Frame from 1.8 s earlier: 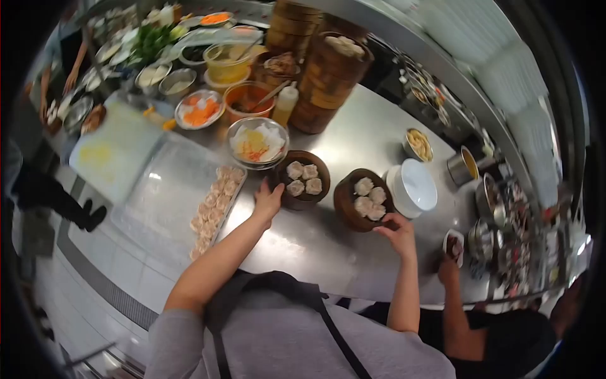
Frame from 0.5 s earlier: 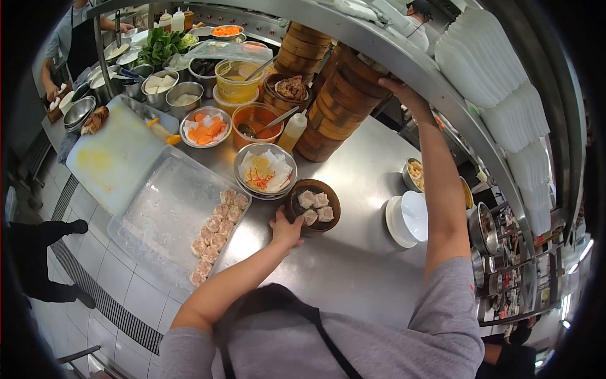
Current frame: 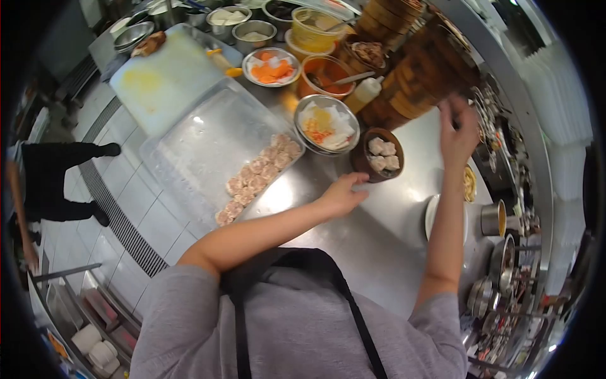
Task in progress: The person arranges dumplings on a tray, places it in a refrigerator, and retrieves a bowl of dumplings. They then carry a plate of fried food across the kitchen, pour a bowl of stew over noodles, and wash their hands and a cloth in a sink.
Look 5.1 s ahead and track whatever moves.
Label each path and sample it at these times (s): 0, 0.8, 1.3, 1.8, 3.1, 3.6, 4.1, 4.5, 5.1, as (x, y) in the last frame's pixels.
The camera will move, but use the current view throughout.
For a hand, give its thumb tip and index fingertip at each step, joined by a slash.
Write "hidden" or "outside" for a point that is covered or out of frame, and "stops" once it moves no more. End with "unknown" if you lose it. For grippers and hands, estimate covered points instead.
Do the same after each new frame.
clear plastic tray of pork dumplings: (223, 156) (219, 157) (218, 160) (219, 157) (135, 120) (134, 83) (125, 78) (108, 72) (140, 87)
clear plastic lid with label: (322, 8) hidden hidden hidden outside outside outside (124, 66) (146, 86)
left hand: (366, 196)/(366, 179) (216, 228)/(211, 202) (221, 227)/(227, 209) (218, 207)/(219, 188) (111, 171)/(119, 157) (126, 127)/(129, 123) (158, 106)/(161, 82) (68, 85)/(89, 70) (109, 80)/(113, 76)
right hand: (442, 105)/(452, 99) (239, 180)/(230, 176) (253, 180)/(246, 168) (253, 179)/(245, 166) (288, 3)/outside outside outside (145, 63)/(140, 63) (158, 101)/(157, 96)

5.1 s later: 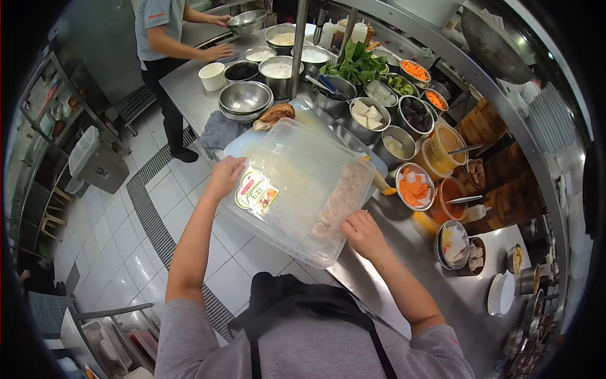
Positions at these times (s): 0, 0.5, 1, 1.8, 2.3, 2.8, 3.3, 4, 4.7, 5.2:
clear plastic tray of pork dumplings: (298, 194) (298, 196) (299, 195) (299, 195) (299, 195) (299, 195) (299, 195) (298, 196) (265, 210) (134, 186)
clear plastic lid with label: (298, 189) (299, 192) (300, 192) (300, 192) (300, 192) (300, 192) (300, 192) (298, 193) (264, 207) (134, 184)
left hand: (242, 167)/(244, 161) (238, 175)/(240, 169) (219, 184)/(208, 175) (231, 251)/(233, 249) (217, 275)/(217, 276) (211, 267)/(212, 269) (213, 257)/(213, 257) (222, 236)/(230, 236) (230, 269)/(232, 254) (102, 232)/(109, 219)
right hand: (348, 232)/(349, 228) (349, 241)/(347, 236) (332, 250)/(353, 222) (364, 276)/(364, 264) (353, 245)/(339, 227) (352, 243)/(337, 228) (351, 249)/(334, 235) (356, 215)/(352, 197) (344, 209)/(331, 201) (158, 157)/(153, 161)

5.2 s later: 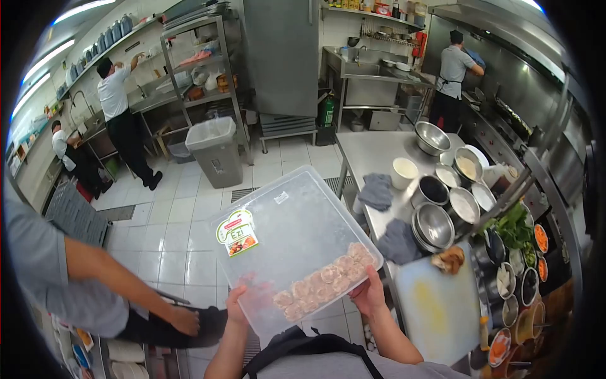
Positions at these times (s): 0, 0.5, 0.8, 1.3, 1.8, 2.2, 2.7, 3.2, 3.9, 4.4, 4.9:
clear plastic tray of pork dumplings: (296, 252) (292, 141) (330, 119) (353, 115) (347, 105) (342, 97) (322, 85) (332, 90) (351, 113) (325, 81) (292, 69)
clear plastic lid with label: (296, 249) (293, 140) (330, 119) (354, 114) (348, 104) (342, 96) (322, 85) (333, 90) (352, 112) (326, 81) (291, 69)
steel refrigerator door: (282, 57) (282, 57) (282, 57) (286, 34) (282, 27) (234, 33) (225, 48) (241, 55) (285, 52) (232, 50) (205, 57)
left hand: (242, 287)/(252, 273) (265, 145)/(274, 144) (280, 103)/(277, 104) (320, 41)/(322, 35) (314, 43)/(311, 39) (258, 46)/(259, 42) (245, 46)/(244, 41) (268, 41)/(271, 38) (318, 43)/(316, 44) (281, 44)/(281, 40) (273, 51)/(261, 50)
right hand: (370, 266)/(354, 259) (311, 159)/(308, 155) (336, 129)/(337, 129) (338, 122)/(345, 126) (333, 108)/(341, 113) (334, 104)/(339, 105) (321, 90)/(324, 91) (327, 93)/(332, 97) (327, 114)/(338, 123) (326, 82)/(329, 85) (316, 55)/(309, 57)

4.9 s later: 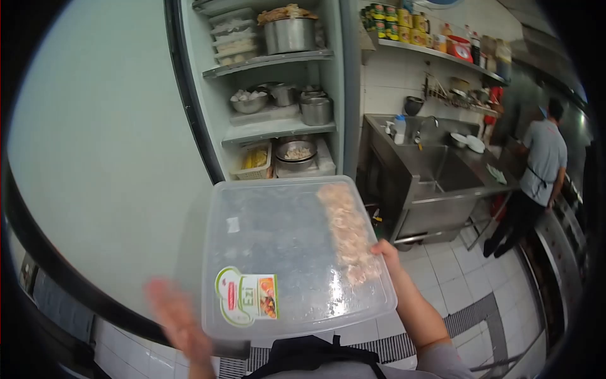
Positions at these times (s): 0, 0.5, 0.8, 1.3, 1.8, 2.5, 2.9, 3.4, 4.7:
clear plastic tray of pork dumplings: (294, 258) (256, 148) (262, 140) (257, 126) (258, 129) (257, 130) (259, 127) (261, 127) (284, 142)
clear plastic lid with label: (294, 255) (255, 145) (261, 138) (257, 124) (257, 127) (257, 128) (259, 125) (261, 124) (282, 140)
steel bowl of white dumplings: (248, 100) (248, 100) (248, 100) (245, 100) (247, 99) (267, 90) (296, 86) (302, 84) (368, 191)
left hand: (180, 329)/(152, 289) (238, 189)/(238, 176) (252, 149)/(255, 150) (245, 139)/(253, 142) (240, 141)/(250, 142) (240, 141)/(249, 142) (241, 139)/(254, 138) (240, 131)/(254, 131) (240, 152)/(245, 148)
right hand: (373, 246)/(349, 241) (307, 134)/(294, 141) (303, 120)/(308, 127) (255, 102)/(263, 98) (258, 100)/(265, 97) (283, 90)/(287, 87) (306, 91)/(317, 87) (315, 86)/(324, 86) (388, 211)/(395, 207)

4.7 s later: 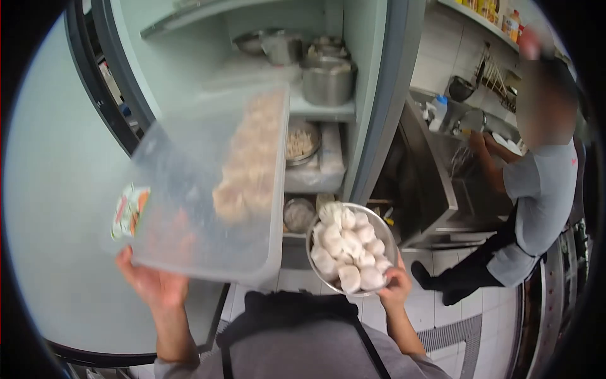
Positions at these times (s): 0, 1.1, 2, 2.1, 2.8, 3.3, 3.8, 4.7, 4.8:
clear plastic tray of pork dumplings: (210, 188) (206, 159) (223, 180) (221, 184) (231, 152) (230, 146) (232, 141) stops
clear plastic lid with label: (206, 184) (203, 155) (224, 178) (222, 181) (231, 148) (230, 143) (233, 138) stops
steel bowl of white dumplings: (351, 249) (397, 254) (301, 182) (259, 165) (175, 108) (177, 95) (190, 103) (183, 103) (183, 102)
plastic-covered steel cup: (282, 48) (282, 48) (282, 48) (282, 48) (282, 48) (282, 48) (268, 62) (297, 38) (303, 35)
left hand: (124, 246)/(150, 206) (157, 201)/(165, 186) (161, 211)/(186, 190) (160, 215)/(183, 192) (187, 158)/(203, 147) (182, 157)/(206, 143) stops
right hand: (370, 287)/(384, 277) (380, 284)/(398, 288) (368, 242)/(388, 243) (344, 215)/(365, 216) (211, 118)/(220, 107) (216, 107)/(226, 92) (261, 60)/(265, 53) (283, 26)/(292, 16) (265, 45)/(270, 34)

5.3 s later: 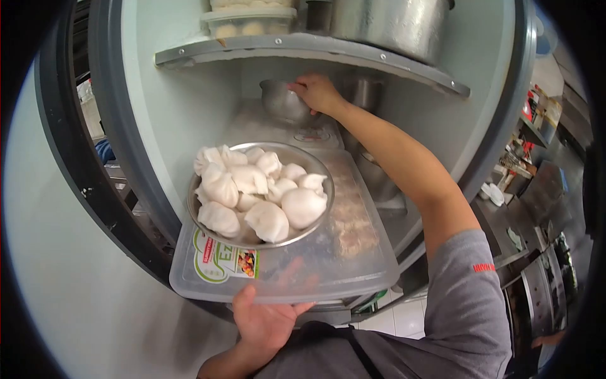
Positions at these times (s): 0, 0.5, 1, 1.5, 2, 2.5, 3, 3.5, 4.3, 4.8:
clear plastic tray of pork dumplings: (284, 232) (280, 227) (272, 212) (275, 147) (281, 131) (281, 131) (281, 131) (281, 131) (281, 131) hidden
clear plastic lid with label: (284, 227) (280, 222) (272, 205) (276, 139) (282, 123) (282, 123) (282, 123) (282, 123) (282, 123) hidden
steel bowl of white dumplings: (259, 194) (237, 184) (224, 156) (243, 112) (254, 90) (256, 92) (256, 91) (256, 91) (256, 91) hidden
plastic-covered steel cup: (364, 94) (364, 94) (364, 94) (364, 94) (364, 94) (358, 95) (306, 104) (318, 131) hidden hidden
steel bowl of dark food: (287, 101) (312, 135) (305, 112) (301, 91) (310, 85) (306, 81) (306, 81) hidden hidden hidden
left hand: (250, 285)/(276, 252) (240, 284)/(259, 239) (239, 251)/(264, 210) (254, 144)/(271, 144) (263, 105)/(255, 87) (260, 102)/(243, 88) (265, 178)/(239, 157) unknown
right hand: (289, 89)/(298, 95) (331, 138)/(344, 136) (319, 114)/(333, 113) (319, 96)/(315, 93) (306, 96)/(308, 84) (352, 75)/(363, 70) (310, 101)/(322, 93) (231, 358)/(226, 354) outside unknown

